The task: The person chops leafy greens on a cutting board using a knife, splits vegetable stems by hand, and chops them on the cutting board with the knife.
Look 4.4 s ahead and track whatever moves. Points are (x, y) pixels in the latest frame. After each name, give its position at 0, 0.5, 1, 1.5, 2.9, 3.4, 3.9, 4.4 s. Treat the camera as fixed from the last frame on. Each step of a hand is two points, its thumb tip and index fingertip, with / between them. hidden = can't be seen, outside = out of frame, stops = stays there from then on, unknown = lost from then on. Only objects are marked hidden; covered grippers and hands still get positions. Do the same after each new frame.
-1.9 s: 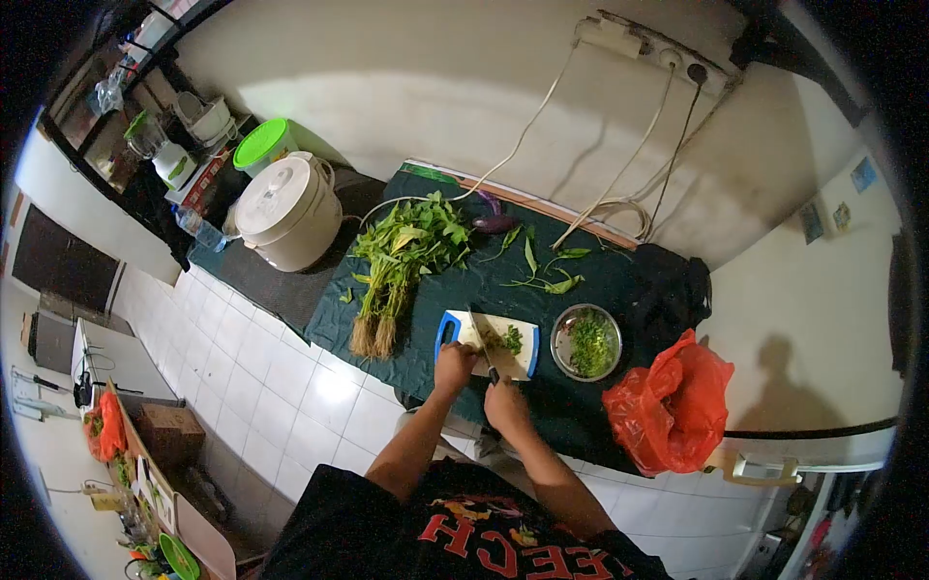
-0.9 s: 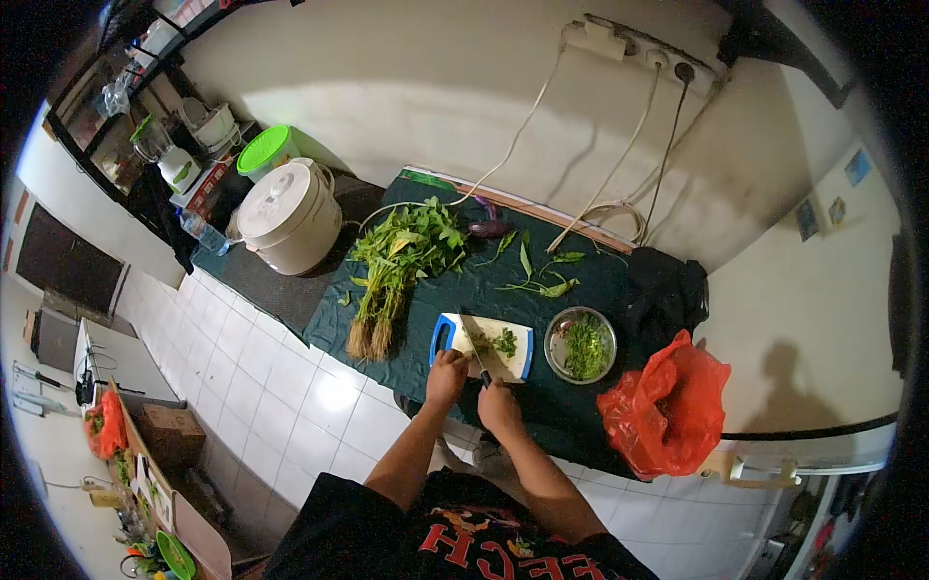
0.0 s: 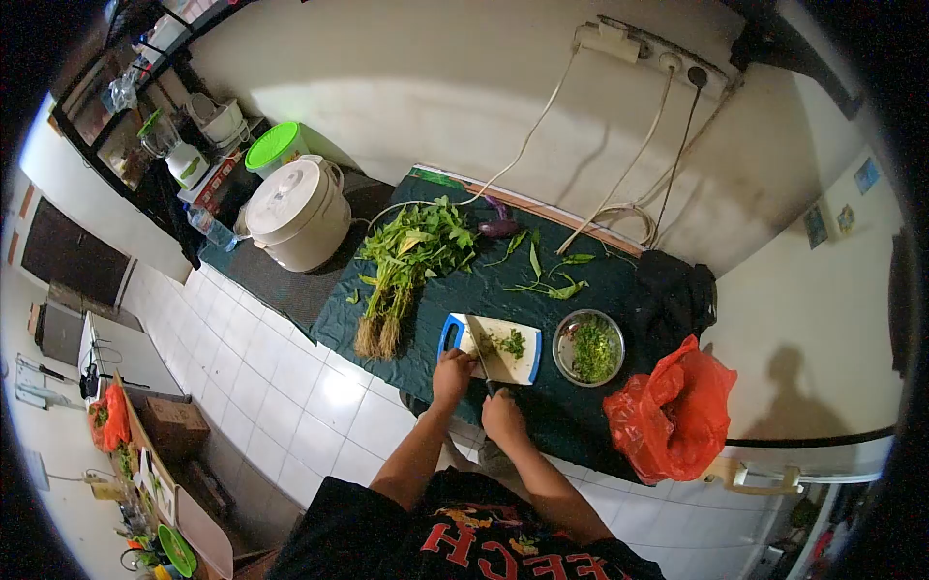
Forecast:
black-handled kitchen knife: (480, 360) (481, 357) (480, 359) (502, 364) (491, 352) (489, 358) (490, 361) (487, 352)
right hand: (487, 395)/(500, 396) (487, 396)/(500, 396) (486, 392)/(499, 392) (509, 403)/(523, 401) (495, 387)/(509, 388) stops

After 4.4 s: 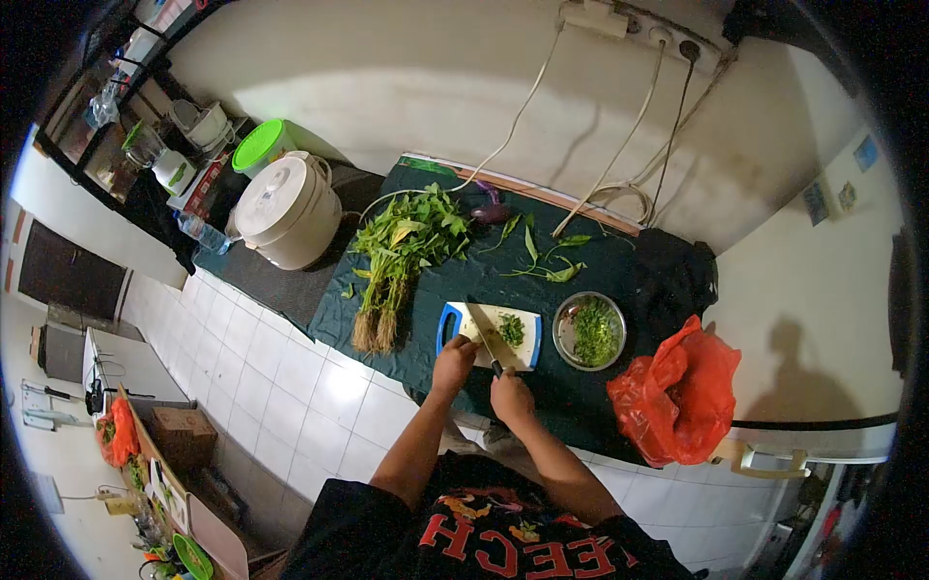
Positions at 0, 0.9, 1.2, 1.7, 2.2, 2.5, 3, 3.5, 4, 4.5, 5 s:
black-handled kitchen knife: (486, 341) (481, 342) (477, 339) (477, 347) (476, 340) (473, 345) (475, 347) (501, 344) (505, 340) (539, 365) (532, 347)
sliced green leaf: (478, 342) (471, 340) (510, 329) stops
left hand: (474, 353)/(478, 346) (466, 349)/(458, 333) (464, 350)/(444, 329) (467, 350)/(409, 322) (470, 349)/(411, 322) (471, 348)/(411, 323) (470, 349)/(412, 322) (479, 346)/(429, 311) (495, 359)/(524, 339) (474, 334)/(508, 312) (504, 374)/(533, 353)
right hand: (493, 380)/(507, 380) (491, 380)/(505, 375) (489, 372)/(502, 371) (489, 381)/(502, 379) (485, 374)/(499, 374) (484, 380)/(496, 380) (485, 381)/(498, 380) (511, 380)/(525, 372) (527, 380)/(537, 370) (558, 403)/(569, 391) (553, 385)/(545, 403)

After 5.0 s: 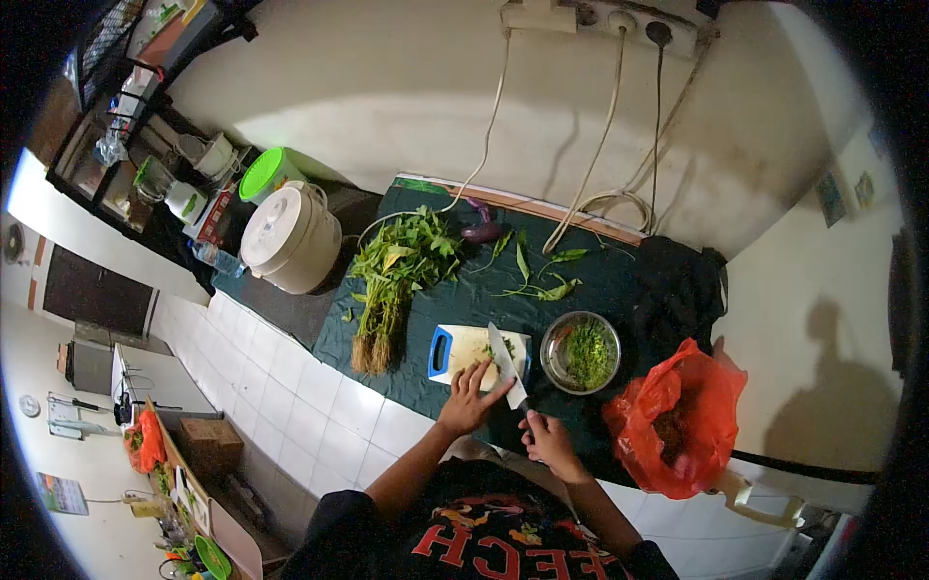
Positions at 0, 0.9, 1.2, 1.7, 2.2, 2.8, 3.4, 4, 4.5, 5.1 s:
black-handled kitchen knife: (509, 374) (486, 407) (506, 387) (534, 380) (542, 407) (540, 407) (538, 371) hidden hidden (531, 404)
whole green leaf with stem: (521, 261) (521, 261) (521, 261) (521, 261) (522, 258) (529, 250) (447, 295) (448, 333) (442, 349) (446, 351)
left hand: (486, 399)/(512, 380) (435, 355)/(434, 353) (458, 371)/(448, 352) (505, 313)/(506, 308) (524, 285)/(519, 285) (517, 260)/(512, 257) (450, 326)/(455, 314) (418, 356)/(427, 340) (428, 341)/(438, 338) (439, 359)/(443, 350)
right hand: (530, 413)/(522, 431) (497, 425)/(509, 428) (523, 423)/(533, 426) (548, 428)/(557, 431) (549, 448)/(557, 451) (545, 447)/(557, 445) (522, 408)/(533, 397) (443, 324)/(449, 329) (452, 340)/(447, 320) (476, 366)/(454, 338)

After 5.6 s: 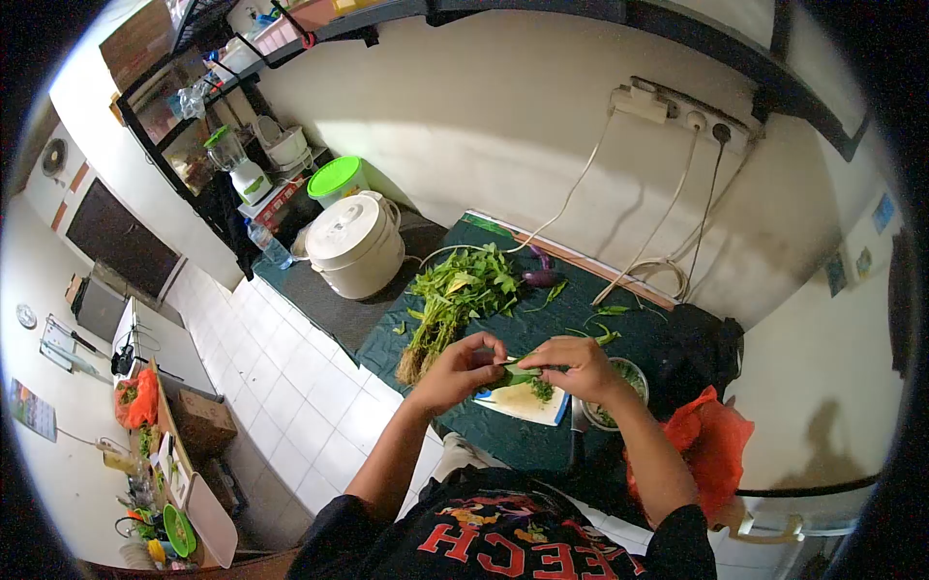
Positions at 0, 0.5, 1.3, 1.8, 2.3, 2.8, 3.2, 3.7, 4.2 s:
whole green leaf with stem: (512, 373) (486, 363) (476, 353) (444, 342) (440, 356) (450, 354) (461, 365) (468, 359) (467, 377)
left hand: (502, 372)/(507, 354) (473, 385)/(472, 366) (443, 369)/(457, 358) (425, 363)/(417, 347) (418, 367)/(406, 351) (419, 344)/(413, 325) (432, 366)/(440, 349) (436, 374)/(441, 348) (428, 379)/(437, 356)
right hand: (542, 377)/(524, 365) (513, 372)/(515, 361) (527, 356)/(516, 363) (494, 358)/(499, 345) (500, 364)/(509, 355) (496, 356)/(507, 361) (513, 369)/(506, 355) (519, 367)/(514, 341) (514, 379)/(519, 366)

